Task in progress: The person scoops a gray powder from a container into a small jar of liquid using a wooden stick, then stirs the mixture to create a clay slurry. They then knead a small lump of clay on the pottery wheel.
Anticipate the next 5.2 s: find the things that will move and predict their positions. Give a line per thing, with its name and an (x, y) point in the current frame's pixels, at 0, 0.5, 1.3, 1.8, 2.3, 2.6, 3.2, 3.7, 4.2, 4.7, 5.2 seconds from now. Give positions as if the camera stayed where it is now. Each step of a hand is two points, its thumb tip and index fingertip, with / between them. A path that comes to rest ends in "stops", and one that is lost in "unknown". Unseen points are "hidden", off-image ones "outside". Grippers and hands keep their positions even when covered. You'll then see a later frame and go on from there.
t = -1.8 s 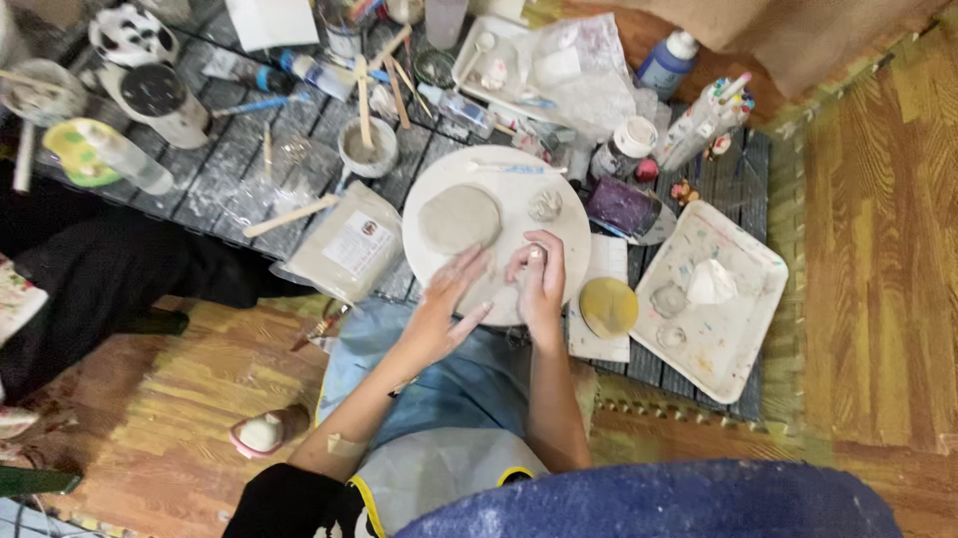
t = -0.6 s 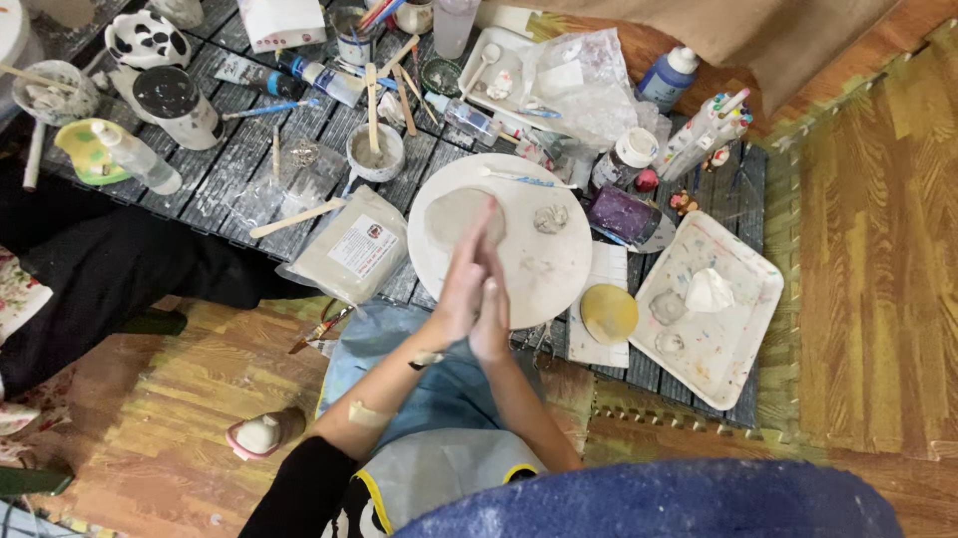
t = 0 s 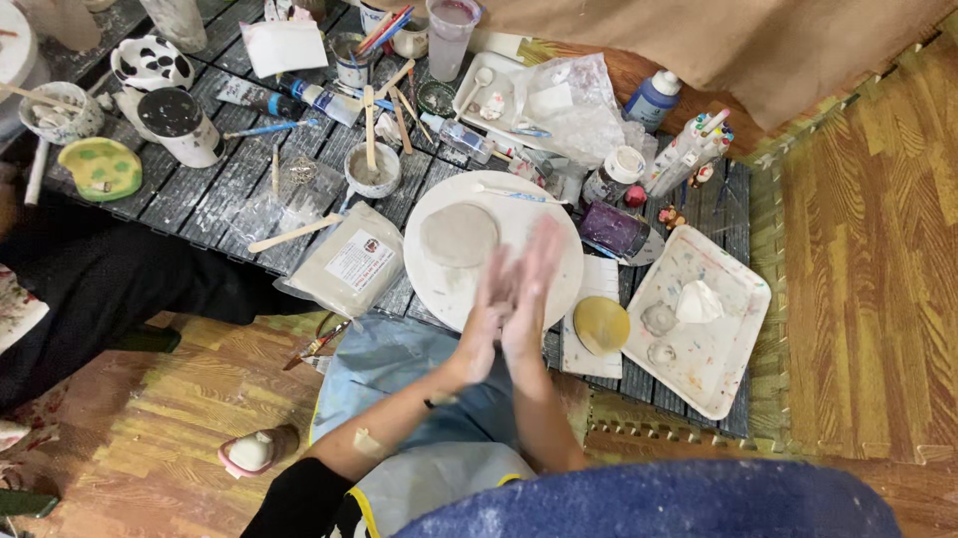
small gray clay ball: hidden hidden (471, 267) (481, 272) (491, 268) (508, 288) (544, 279) (546, 278) (545, 289) (510, 289) (473, 288)
left hand: (497, 314)/(496, 251) (496, 306)/(501, 243) (480, 280)/(474, 243) (477, 287)/(477, 256) (437, 269)/(435, 244) (473, 296)/(470, 264) (485, 308)/(492, 280) (477, 305)/(478, 269) (475, 298)/(483, 266) (506, 282)/(517, 225) (493, 265)/(507, 232)
right hand: (539, 281)/(558, 229) (501, 304)/(522, 240) (474, 280)/(482, 250) (487, 274)/(487, 256) (504, 277)/(494, 256) (526, 267)/(507, 258) (561, 269)/(548, 252) (570, 270)/(553, 252) (549, 289)/(579, 253) (496, 301)/(521, 247) (521, 310)/(543, 234)

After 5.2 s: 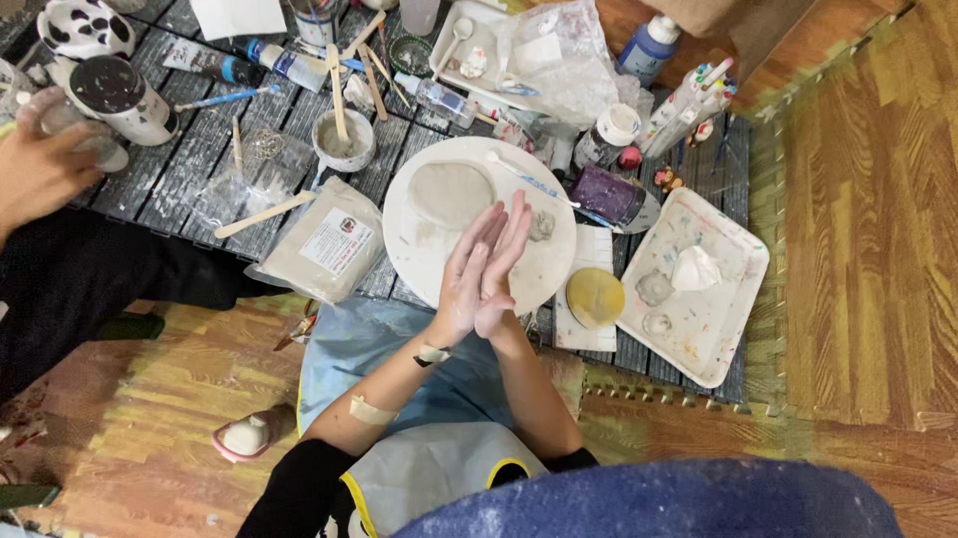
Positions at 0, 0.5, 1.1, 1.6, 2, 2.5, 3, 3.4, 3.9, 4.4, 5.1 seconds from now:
round yellow sponge: (594, 297) (594, 297) (594, 297) (594, 297) (594, 297) (594, 297) (594, 297) (594, 297) (594, 297) (598, 294) (528, 38)
rough gray clay lump: (540, 226) (532, 228) (522, 251) (531, 252) (538, 250) (532, 243) (511, 269) (510, 277) (510, 262) (490, 271) (490, 271)
small gray clay ball: (460, 268) (418, 271) (435, 269) (450, 268) (456, 266) (471, 254) hidden hidden hidden hidden hidden
left hand: (478, 246)/(492, 208) (435, 253)/(437, 264) (465, 263)/(468, 241) (466, 282)/(460, 246) (471, 279)/(450, 265) (487, 272)/(463, 248) (509, 291)/(501, 257) (501, 293)/(497, 246) (519, 286)/(507, 246) (454, 241)/(437, 198) (388, 225)/(357, 194)
right hand: (509, 297)/(530, 211) (513, 224)/(534, 213) (505, 240)/(521, 246) (503, 242)/(523, 238) (513, 236)/(528, 238) (522, 243)/(529, 224) (492, 272)/(496, 253) (490, 265)/(507, 278) (577, 263)/(570, 253) (602, 309)/(623, 281) (523, 74)/(547, 23)

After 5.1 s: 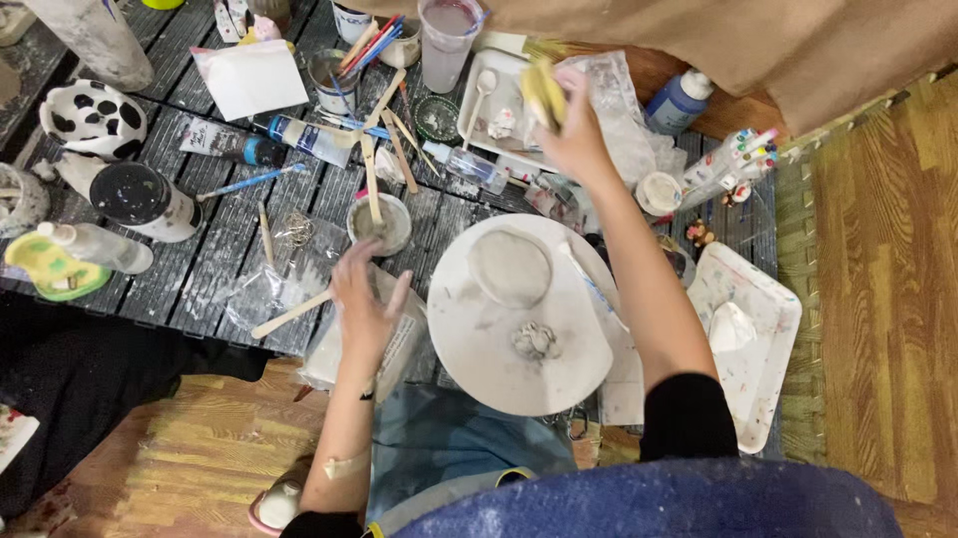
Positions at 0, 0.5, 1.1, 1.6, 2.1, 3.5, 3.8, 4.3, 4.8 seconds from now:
round yellow sponge: (543, 94) (442, 2) (434, 32) (353, 166) hidden (403, 46) (442, 80) (425, 121) (392, 196)
small white jar of clay slurry: (379, 224) (379, 224) (379, 224) (379, 224) (379, 224) (379, 224) (379, 224) (379, 224) (338, 213)
left hand: (408, 273)/(379, 245) (403, 270)/(379, 247) (372, 256)/(348, 239) (363, 255)/(340, 239) (364, 258)/(341, 241) (370, 269)/(349, 251) (371, 271)/(348, 253) (357, 256)/(311, 212) (369, 234)/(313, 184)
right hand: (537, 122)/(560, 75) (460, 13)/outside (463, 20)/(461, 15) (363, 119)/(364, 132) (323, 125)/(344, 157) (423, 67)/(429, 42) (458, 71)/(458, 48) (415, 195)/(417, 178) (462, 294)/(456, 279)

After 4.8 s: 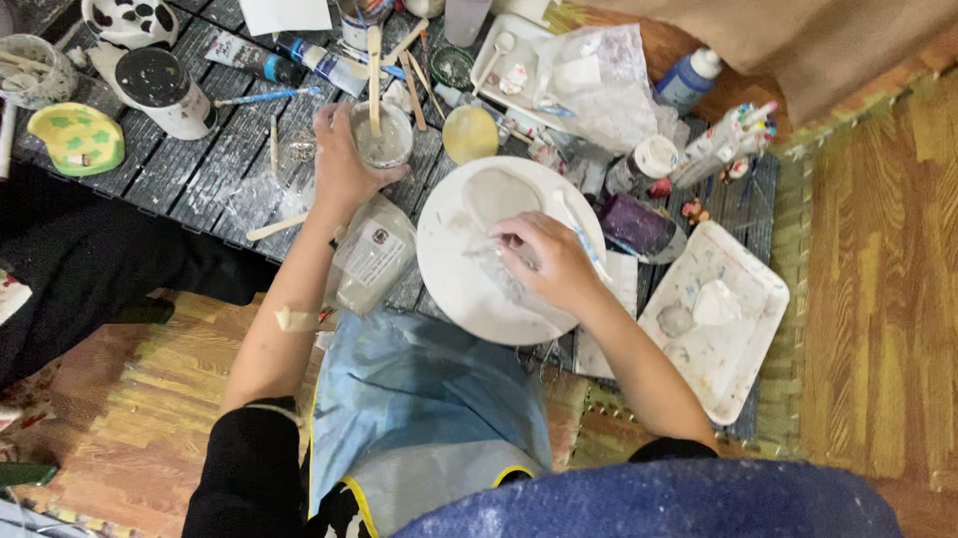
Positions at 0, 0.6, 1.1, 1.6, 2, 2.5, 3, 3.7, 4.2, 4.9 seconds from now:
small white jar of clay slurry: (380, 138) (453, 242) (461, 248) (487, 265) (486, 269) (484, 268) (483, 276) (466, 275) stops
wooden stirring stick: (374, 82) (476, 259) (500, 283) (525, 292) (523, 280) (547, 285) (529, 280) (515, 262) (478, 247) (498, 258)
left hand: (404, 167)/(352, 101) (454, 283)/(434, 198) (483, 280)/(428, 218) (475, 302)/(454, 228) (500, 312)/(466, 227) (495, 307)/(466, 227) (481, 316)/(460, 234) (470, 310)/(459, 233) (462, 316)/(456, 227) (464, 320)/(460, 237)
right hand: (504, 247)/(500, 230) (488, 250)/(482, 245) (494, 273)/(488, 265) (522, 288)/(518, 285) (516, 279)/(515, 278) (544, 285)/(544, 286) (515, 284)/(528, 274) (500, 266)/(504, 252) (459, 245)/(446, 237) (495, 209)/(492, 233)

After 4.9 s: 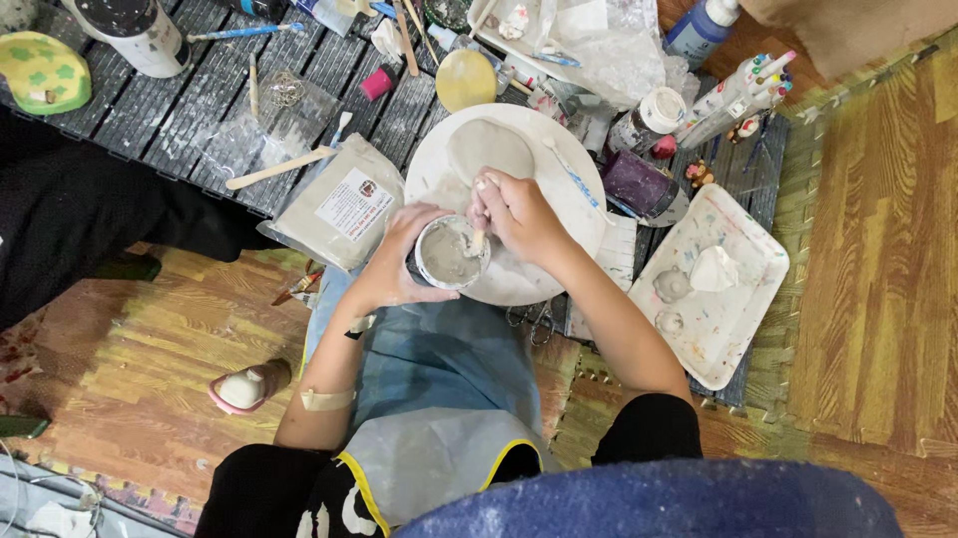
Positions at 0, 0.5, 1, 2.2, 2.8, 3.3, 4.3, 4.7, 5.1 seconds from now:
small white jar of clay slurry: (451, 253) (460, 251) (478, 262) (468, 262) (472, 256) (470, 249) (461, 238) stops
wooden stirring stick: (479, 221) (508, 245) (525, 258) (509, 242) (517, 239) (505, 251) (553, 236) (594, 237) (549, 239)
left hand: (454, 296)/(447, 213) (477, 290)/(441, 215) (490, 306)/(458, 223) (458, 310)/(470, 225) (476, 312)/(453, 224) (455, 297)/(462, 210) (463, 281)/(448, 199) stops
right hand: (480, 181)/(478, 206) (531, 209)/(515, 238) (550, 250)/(538, 244) (513, 242)/(505, 240) (522, 239)/(532, 235) (510, 247)/(520, 244) (584, 224)/(583, 215) (627, 224)/(616, 218) (589, 225)/(575, 207)

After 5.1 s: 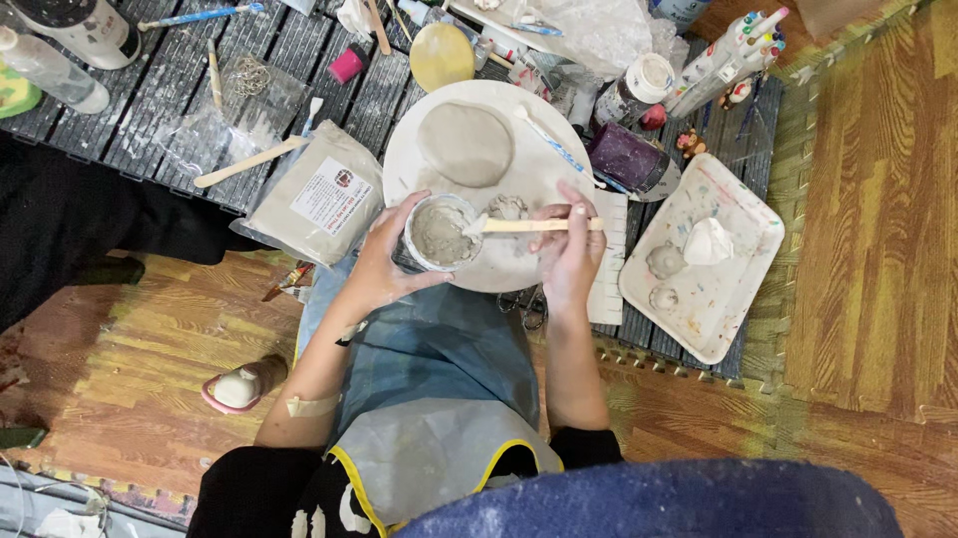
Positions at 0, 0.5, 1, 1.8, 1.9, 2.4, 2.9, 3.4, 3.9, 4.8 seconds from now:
small white jar of clay slurry: (443, 233) (442, 231) (441, 232) (439, 231) (440, 231) (440, 232) (441, 231) (439, 222) (431, 214) (459, 243)
wooden stirring stick: (536, 226) (596, 223) (530, 228) (529, 241) (542, 241) (516, 241) (556, 236) (596, 203) (528, 197) (520, 225)
left hand: (450, 278)/(426, 193) (448, 276)/(424, 193) (449, 275)/(423, 193) (447, 274)/(421, 194) (446, 274)/(421, 193) (446, 276)/(424, 193) (452, 281)/(422, 195) (455, 267)/(404, 182) (450, 259)/(401, 176) (466, 285)/(429, 211)
right hand: (576, 210)/(560, 192) (634, 205)/(620, 186) (562, 233)/(571, 191) (600, 223)/(567, 213) (617, 225)/(578, 217) (600, 233)/(556, 231) (632, 247)/(604, 236) (628, 219)/(629, 191) (588, 200)/(561, 195) (557, 215)/(542, 215)

